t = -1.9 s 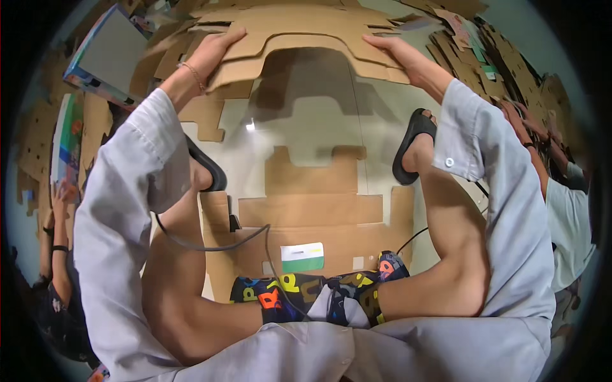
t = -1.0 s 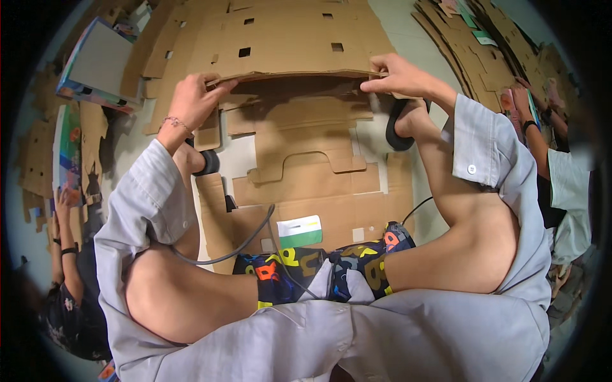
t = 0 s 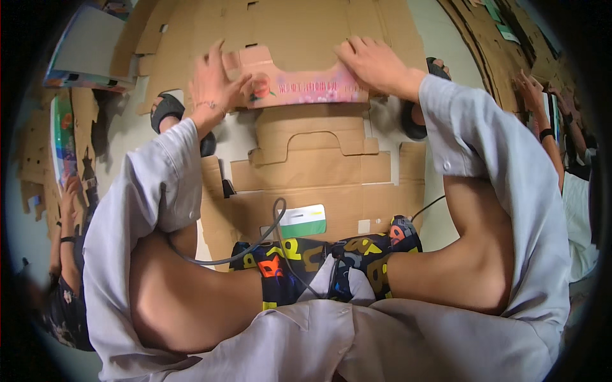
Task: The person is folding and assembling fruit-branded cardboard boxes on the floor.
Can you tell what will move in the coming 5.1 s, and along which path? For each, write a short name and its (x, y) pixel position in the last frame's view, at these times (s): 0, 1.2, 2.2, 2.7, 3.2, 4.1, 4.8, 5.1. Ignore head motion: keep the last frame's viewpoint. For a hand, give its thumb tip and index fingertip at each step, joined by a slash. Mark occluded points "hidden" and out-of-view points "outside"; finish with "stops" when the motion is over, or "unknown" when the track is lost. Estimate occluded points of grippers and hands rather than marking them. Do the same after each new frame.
pink and green printed cardboard box blank: (298, 38) (299, 16) (283, 32) (295, 44) (298, 43) (297, 67) (300, 59) (301, 55)
left hand: (251, 72)/(227, 47) (295, 108)/(286, 64) (157, 37)/(159, 7) (187, 111)/(175, 83) (232, 67)/(229, 56) (263, 82)/(248, 71) (247, 76)/(235, 49) (248, 99)/(279, 69)
right hand: (359, 68)/(344, 49) (331, 86)/(341, 63) outside (411, 71)/(420, 56) (374, 55)/(375, 71) (338, 71)/(347, 67) (355, 73)/(364, 67) (358, 67)/(362, 32)

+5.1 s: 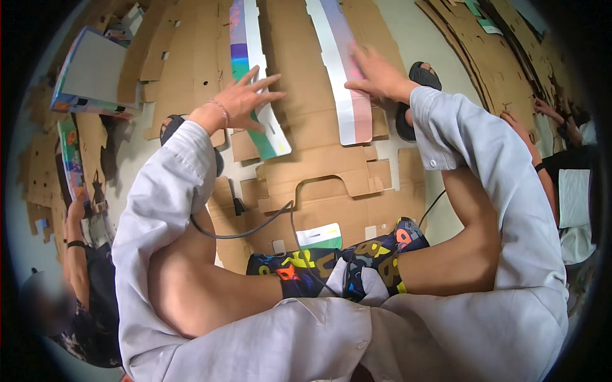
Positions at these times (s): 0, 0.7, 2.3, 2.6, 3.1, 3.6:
pink and green printed cardboard box blank: (298, 76) (296, 68) (288, 76) (285, 74) (292, 101) (309, 79)
left hand: (254, 121)/(280, 91) (255, 94)/(274, 78) (279, 104)/(291, 75) (268, 107)/(286, 82) (256, 108)/(270, 80) (263, 112)/(277, 85)
right hand: (351, 83)/(351, 49) (359, 97)/(346, 73) (309, 98)/(298, 89) (306, 96)/(296, 89) (328, 94)/(318, 81) (368, 91)/(357, 75)

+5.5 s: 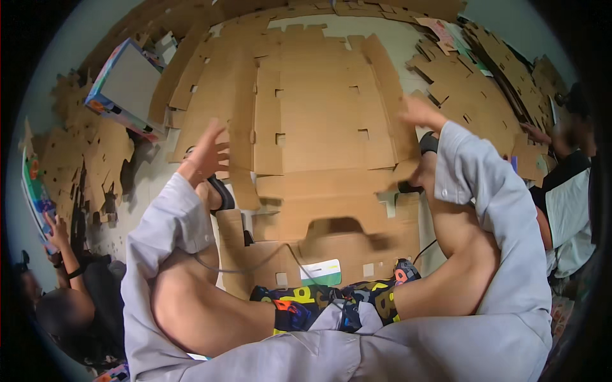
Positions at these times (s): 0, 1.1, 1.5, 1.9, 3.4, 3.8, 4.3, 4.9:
pink and green printed cardboard box blank: (318, 119) (317, 112) (325, 44) outside hidden hidden hidden hidden
blue and purple peach-printed cardboard box blank: hidden hidden hidden (300, 102) (275, 69) (310, 93) (325, 110) (325, 90)
left hand: (216, 120)/(227, 130) (242, 169)/(246, 154) (236, 127)/(224, 108) (249, 167)/(251, 157) (231, 133)/(246, 103) (270, 141)/(291, 119) (282, 169)/(305, 156) (284, 160)/(314, 146)
right hand: (396, 117)/(401, 102) (391, 110)/(396, 116) (446, 26)/(449, 44) (321, 267)/(328, 263) (332, 98)/(322, 99) (389, 130)/(383, 137) (390, 188)/(376, 175) (368, 120)/(374, 115)

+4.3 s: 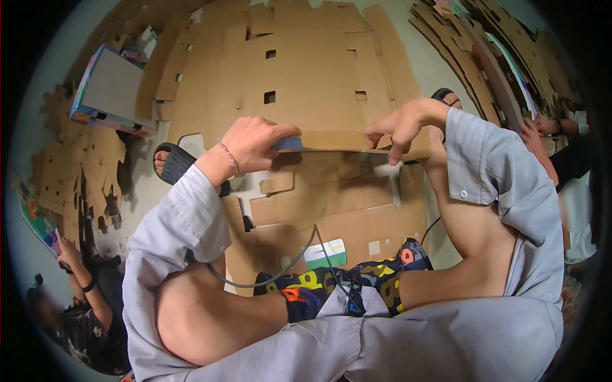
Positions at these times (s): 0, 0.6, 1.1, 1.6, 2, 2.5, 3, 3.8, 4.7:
blue and purple peach-printed cardboard box blank: (314, 81) (313, 60) (311, 59) (309, 50) (309, 56) (315, 83) (316, 90) (316, 91) (322, 91)
left hand: (273, 150)/(296, 133) (277, 139)/(307, 122) (280, 146)/(311, 119) (279, 121)/(309, 103) (262, 126)/(263, 93) (232, 133)/(217, 136) (226, 126)/(226, 114) (233, 93)/(214, 76) (296, 124)/(281, 103)
right hand: (394, 162)/(377, 148) (365, 88)/(370, 83) (371, 111)/(358, 84) (400, 120)/(395, 110) (417, 101)/(417, 89) (414, 100)/(411, 100) (403, 110)/(404, 103) (399, 79)/(398, 57) (365, 115)/(373, 98)

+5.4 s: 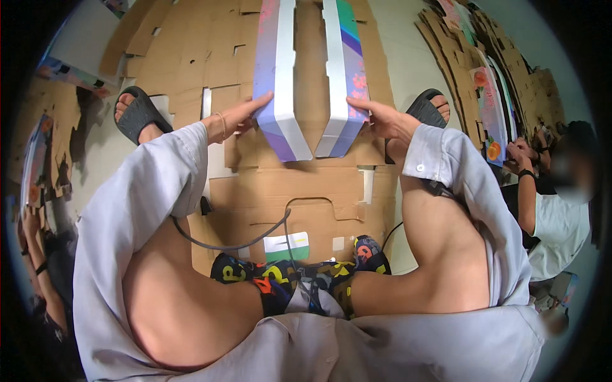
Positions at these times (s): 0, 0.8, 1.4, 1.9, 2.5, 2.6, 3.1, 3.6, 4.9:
blue and purple peach-printed cardboard box blank: (310, 76) (292, 80) (294, 89) (298, 90) (308, 22) outside outside (289, 110) (293, 100)
left hand: (271, 94)/(268, 109) (233, 70)/(248, 84) (256, 95)/(245, 101) (261, 96)/(248, 106) (220, 23)/(223, 32) (201, 3)/(211, 11) outside/(200, 15) (260, 127)/(236, 116) (226, 78)/(245, 99)
right hand: (348, 98)/(350, 111) (336, 84)/(330, 92) (331, 93)/(325, 113) (333, 99)/(330, 109) (382, 42)/(372, 47) (393, 22)/(380, 27) (421, 3)/(372, 6) (322, 124)/(329, 121) (364, 85)/(331, 101)

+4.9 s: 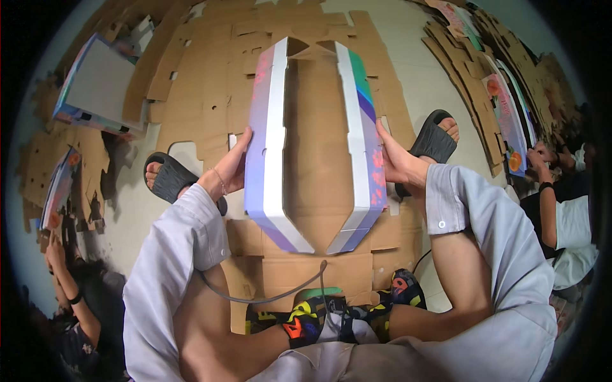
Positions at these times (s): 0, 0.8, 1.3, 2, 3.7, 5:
blue and purple peach-printed cardboard box blank: (316, 143) (304, 153) (292, 150) (324, 151) (311, 162) (300, 133)
left hand: (249, 128)/(269, 144) (273, 146)/(262, 149) (225, 130)/(258, 138) (262, 140)/(274, 154) (274, 145)/(269, 156) (268, 137)/(235, 106)
right hand: (381, 120)/(353, 138) (355, 128)/(341, 152) (357, 104)/(341, 123) (378, 114)/(354, 134) (361, 130)/(345, 153) (353, 141)/(344, 161)

